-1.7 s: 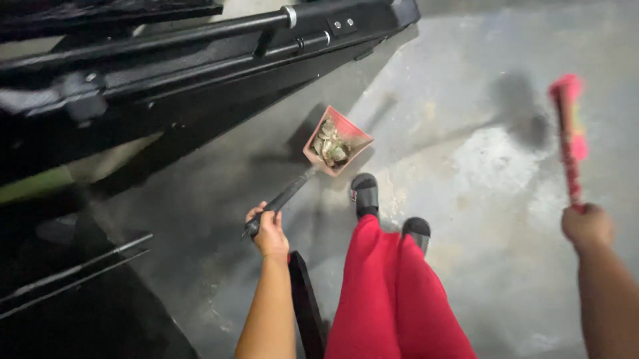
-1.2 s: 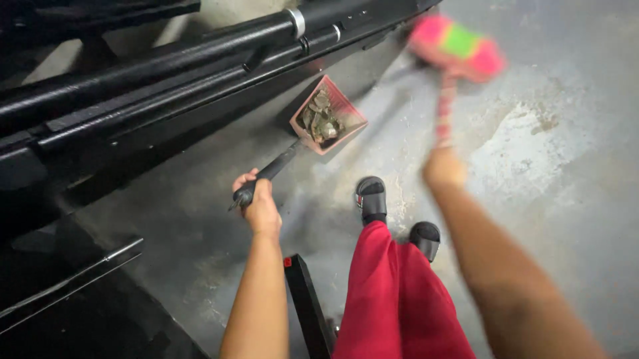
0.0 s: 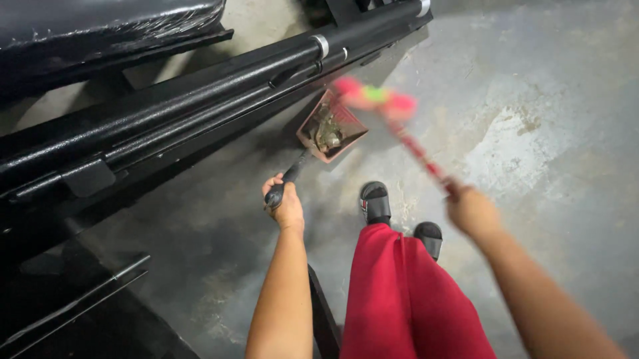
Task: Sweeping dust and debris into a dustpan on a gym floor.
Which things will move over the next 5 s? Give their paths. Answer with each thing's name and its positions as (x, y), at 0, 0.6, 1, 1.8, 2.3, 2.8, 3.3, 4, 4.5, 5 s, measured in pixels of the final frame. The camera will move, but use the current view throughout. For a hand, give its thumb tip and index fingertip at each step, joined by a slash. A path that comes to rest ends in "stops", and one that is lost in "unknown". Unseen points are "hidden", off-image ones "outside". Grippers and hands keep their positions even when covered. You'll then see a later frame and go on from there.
pink dustpan with long black handle: (329, 134) (338, 141) (426, 130) outside outside outside outside outside outside outside
pink and green broom with red handle: (384, 112) (365, 121) (595, 130) outside outside outside outside outside outside outside
left hand: (289, 185)/(281, 183) (285, 198)/(272, 194) (350, 186)/(338, 184) (559, 43)/(552, 35) (569, 26)/(564, 19) (571, 25)/(567, 14) (582, 1)/(573, 5) outside outside outside
right hand: (448, 199)/(444, 184) (438, 205)/(438, 186) (605, 234)/(608, 229) outside outside outside outside outside outside outside

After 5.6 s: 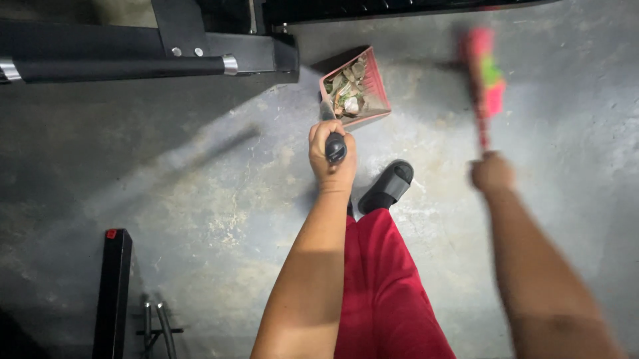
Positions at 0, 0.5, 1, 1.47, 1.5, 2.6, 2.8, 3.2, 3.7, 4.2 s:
pink dustpan with long black handle: (351, 92) (349, 93) (343, 103) (296, 133) (295, 134) (269, 137) (275, 139) (268, 152) (225, 145) (224, 145)
pink and green broom with red handle: (483, 85) (467, 80) (379, 81) (496, 116) (494, 109) (388, 51) (356, 50) (372, 76) (368, 96) (339, 95)
left hand: (343, 134)/(340, 132) (345, 136)/(341, 134) (324, 138)/(320, 135) (282, 211)/(274, 214) (285, 210)/(275, 212) (287, 200)/(283, 197) (290, 202)/(286, 199) (263, 224)/(256, 225) (221, 196)/(215, 197) (216, 197)/(209, 197)
right hand: (475, 165)/(489, 164) (485, 185)/(497, 172) (438, 184)/(447, 170) (488, 175)/(488, 179) (480, 167)/(482, 170) (407, 102)/(411, 77) (394, 119)/(396, 100) (456, 180)/(460, 157) (397, 178)/(399, 159) (425, 195)/(428, 172)

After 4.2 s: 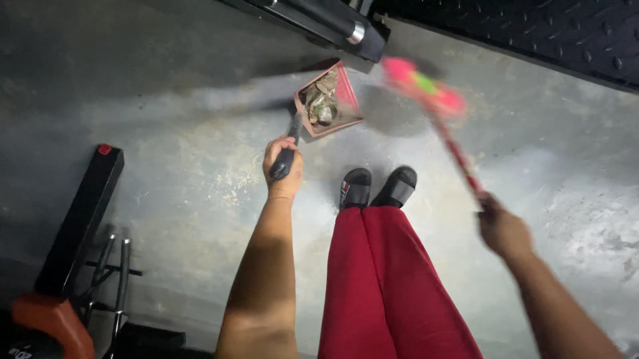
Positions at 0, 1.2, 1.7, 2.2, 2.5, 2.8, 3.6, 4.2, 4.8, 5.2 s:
pink dustpan with long black handle: (326, 103) (327, 115) (400, 159) (449, 185) (428, 194) (371, 205) (231, 219) (166, 196) (160, 199) (165, 216)
pink and green broom with red handle: (429, 100) (369, 116) (525, 162) (536, 173) (450, 163) (490, 149) (238, 181) (212, 71) (214, 67) (192, 166)
left hand: (294, 149)/(291, 146) (293, 152)/(289, 149) (343, 226)/(337, 225) (423, 229)/(422, 230) (410, 224)/(408, 223) (342, 254)/(336, 254) (230, 260)/(223, 262) (190, 229)/(180, 235) (188, 227)/(175, 232) (191, 240)/(179, 245)
right hand: (476, 212)/(483, 193) (395, 197)/(402, 184) (598, 261)/(606, 256) (548, 233)/(547, 223) (535, 245)/(538, 230) (569, 240)/(579, 227) (323, 243)/(324, 222) (262, 104)/(266, 90) (273, 86)/(276, 76) (265, 157)/(268, 137)

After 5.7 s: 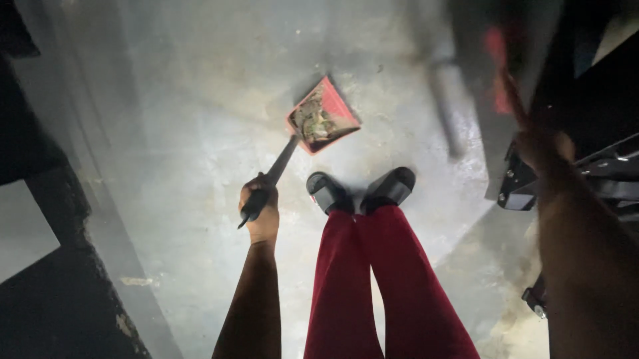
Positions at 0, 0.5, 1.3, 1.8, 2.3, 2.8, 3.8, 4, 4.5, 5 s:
pink dustpan with long black handle: (318, 119) (290, 133) (236, 149) (212, 160) (211, 162) (203, 184) (132, 272) (124, 279) (126, 285) (131, 321)
pink and green broom with red handle: (503, 78) (324, 116) (394, 46) (228, 137) (323, 85) (279, 81) (156, 235) (158, 181) (150, 227) (218, 128)
left hand: (271, 184)/(264, 182) (279, 173)/(271, 172) (210, 218)/(201, 220) (196, 201)/(193, 201) (212, 206)/(206, 207) (204, 245)/(196, 248) (156, 296)/(145, 301) (153, 300)/(143, 306) (150, 309)/(141, 315) (163, 356)/outside
right hand: (517, 136)/(528, 116) (405, 193)/(407, 185) (417, 109)/(429, 108) (304, 178)/(306, 167) (368, 149)/(373, 147) (414, 141)/(406, 132) (221, 256)/(216, 240) (220, 216)/(221, 203) (209, 237)/(208, 227) (241, 133)/(246, 133)

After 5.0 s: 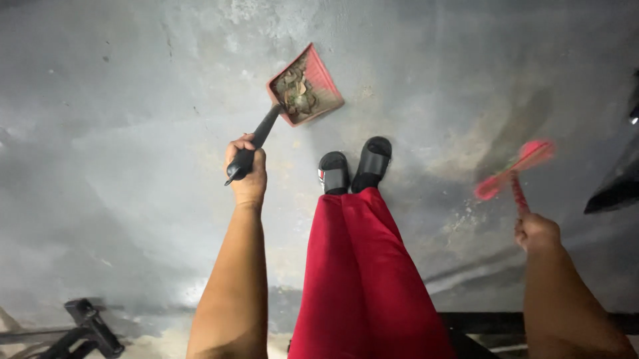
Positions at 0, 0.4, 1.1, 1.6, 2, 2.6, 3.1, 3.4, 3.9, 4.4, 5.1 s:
pink dustpan with long black handle: (302, 90) (296, 88) (276, 93) (246, 89) (135, 53) (78, 44) (66, 45) (62, 43) (36, 30) (12, 21) outside
pink and green broom with red handle: (514, 174) (454, 49) (461, 4) (329, 51) (446, 94) outside outside (191, 13) outside outside outside
left hand: (258, 151)/(251, 149) (267, 136)/(261, 135) (273, 138)/(266, 135) (233, 141)/(223, 138) (124, 117)/(112, 115) (89, 85)/(74, 83) (91, 79)/(80, 76) (92, 81)/(80, 78) (50, 88)/(31, 84) (36, 75)/(18, 72) (15, 60)/outside
right hand: (519, 208)/(517, 213) (439, 128)/(443, 131) (471, 85)/(477, 90) (420, 145)/(422, 136) (462, 135)/(462, 146) (252, 63)/(260, 53) (306, 51)/(312, 37) (252, 95)/(254, 80) (402, 8)/(411, 8) outside outside

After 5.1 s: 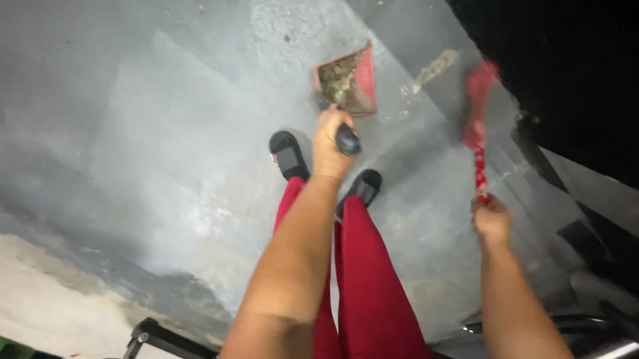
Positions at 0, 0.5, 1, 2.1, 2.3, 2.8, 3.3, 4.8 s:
pink dustpan with long black handle: (344, 84) (324, 81) (271, 77) (250, 68) (243, 47) outside outside outside
pink and green broom with red handle: (478, 118) (376, 76) (424, 153) (325, 55) (414, 73) (451, 120) outside (386, 7)
left hand: (350, 129)/(347, 125) (315, 127)/(310, 120) (262, 123)/(258, 117) (240, 112)/(232, 105) (204, 95)/(194, 87) (204, 28)/(194, 19) (206, 8)/outside outside
right hand: (473, 195)/(471, 196) (404, 196)/(401, 190) (423, 197)/(429, 208) (374, 168)/(377, 156) (441, 198)/(443, 186) (469, 153)/(466, 157) (347, 79)/(351, 64) (383, 59)/(389, 71)

